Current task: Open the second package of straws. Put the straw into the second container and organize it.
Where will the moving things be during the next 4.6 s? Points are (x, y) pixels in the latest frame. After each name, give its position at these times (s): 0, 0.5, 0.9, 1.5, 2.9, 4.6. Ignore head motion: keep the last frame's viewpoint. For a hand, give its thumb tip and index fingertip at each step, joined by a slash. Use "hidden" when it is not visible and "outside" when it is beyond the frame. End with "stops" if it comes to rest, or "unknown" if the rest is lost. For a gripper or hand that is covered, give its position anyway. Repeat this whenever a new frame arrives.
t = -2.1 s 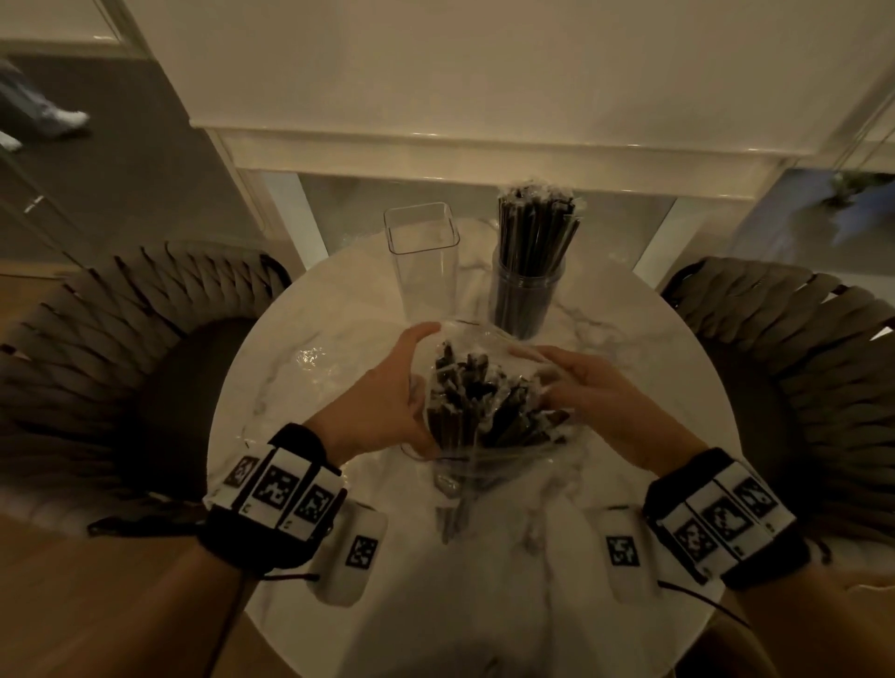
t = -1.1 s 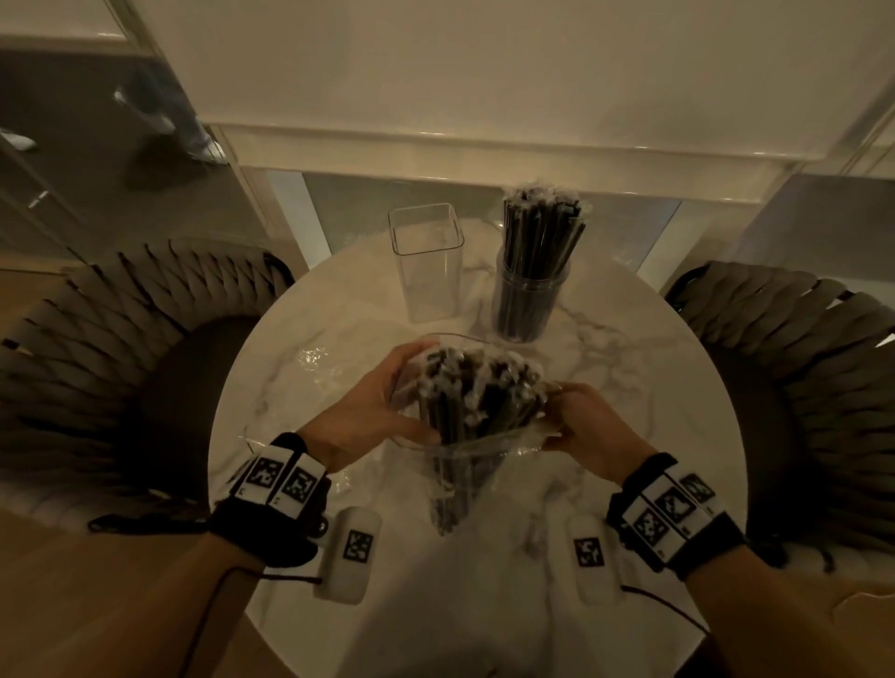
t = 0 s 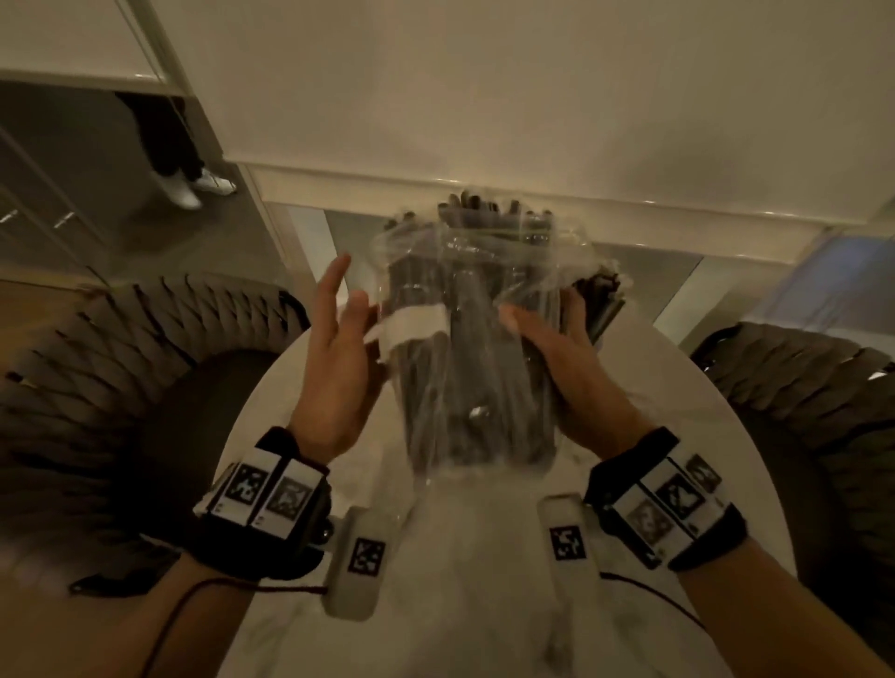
bundle of wrapped black straws: (473, 343) (453, 173) (452, 189) (459, 201) (455, 280) (452, 298)
clear plastic straw package: (473, 343) (454, 169) (453, 179) (457, 192) (460, 197) (482, 509)
left hand: (374, 291)/(365, 251) (449, 228)/(441, 199) (452, 226)/(435, 173) (432, 236)/(430, 166) (421, 210)/(430, 156) (430, 476)/(425, 480)
right hand: (506, 307)/(543, 271) (500, 239)/(477, 214) (446, 236)/(463, 197) (442, 215)/(468, 181) (454, 204)/(475, 198) (543, 514)/(544, 521)

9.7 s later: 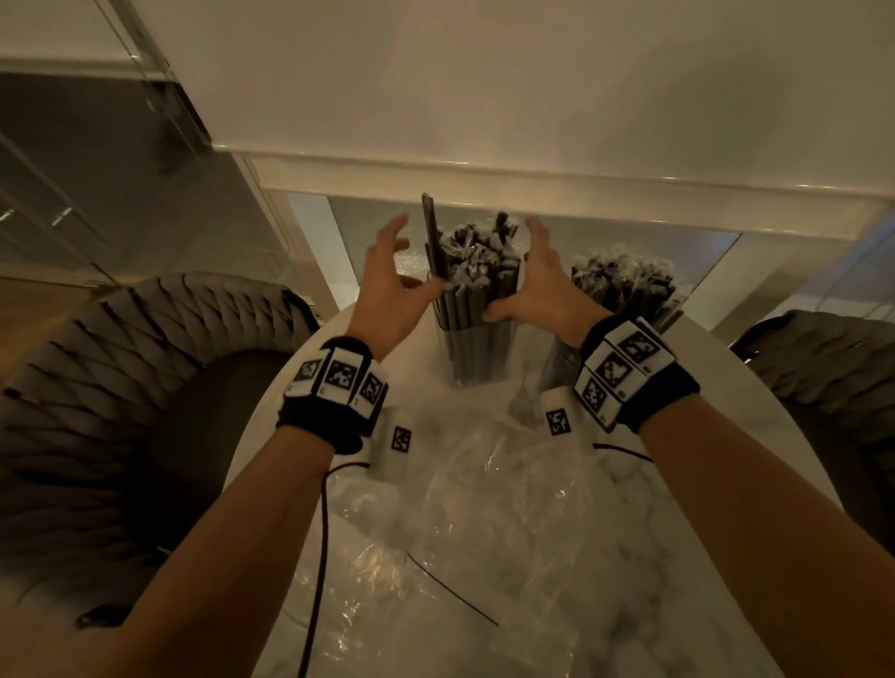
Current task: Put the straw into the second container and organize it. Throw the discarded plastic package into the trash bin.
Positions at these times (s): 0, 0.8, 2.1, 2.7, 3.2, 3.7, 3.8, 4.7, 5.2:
bundle of wrapped black straws: (475, 298) (477, 308) (469, 317) stops
clear plastic straw package: (501, 528) (501, 528) (501, 528) (501, 528) (501, 528) (501, 528) (501, 528) (508, 502) (582, 438)
left hand: (443, 275)/(411, 219) (433, 342)/(443, 310) (416, 238)/(430, 240) (487, 323)/(442, 229) (481, 314)/(459, 233) (491, 312)/(464, 214) (493, 316)/(474, 237) (457, 444)/(468, 423) (514, 417)/(540, 407)
right hand: (482, 315)/(522, 220) (477, 353)/(503, 293) (474, 215)/(469, 222) (468, 245)/(473, 237) (482, 223)/(473, 214) (461, 255)/(467, 231) (463, 253)/(468, 248) (533, 505)/(532, 435) (628, 447)/(751, 311)

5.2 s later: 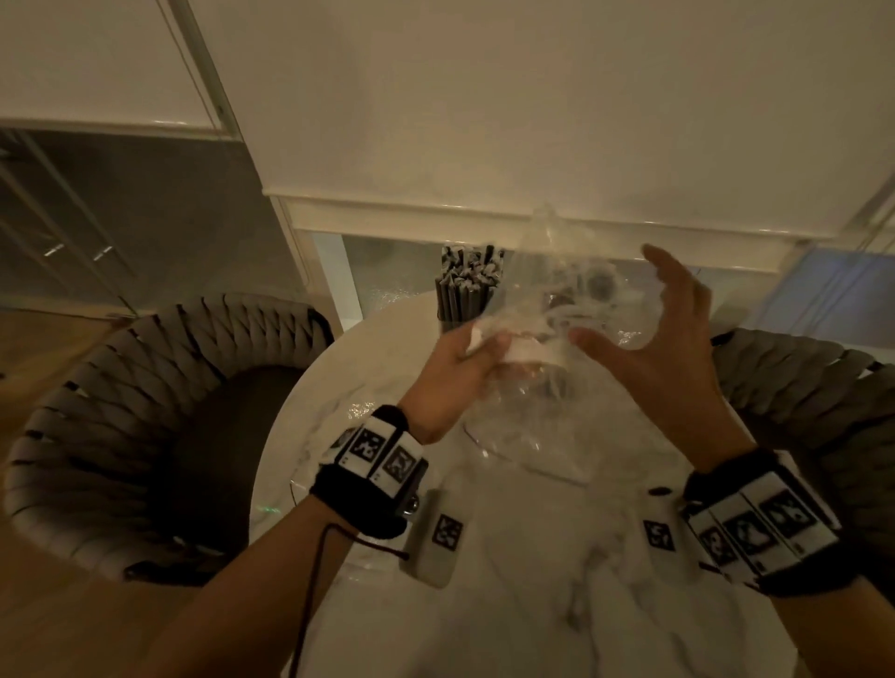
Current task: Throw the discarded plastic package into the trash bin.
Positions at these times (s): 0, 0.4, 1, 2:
clear plastic straw package: (545, 350) (393, 404) (408, 440) (730, 551)
crumpled clear plastic bag: (350, 419) (350, 419) (387, 478) (825, 667)
left hand: (502, 336)/(519, 336) (355, 354)/(345, 362) (372, 397)/(354, 390) (721, 490)/(710, 460)
right hand: (568, 335)/(630, 257) (457, 388)/(460, 375) (423, 441)/(423, 440) (739, 544)/(723, 454)

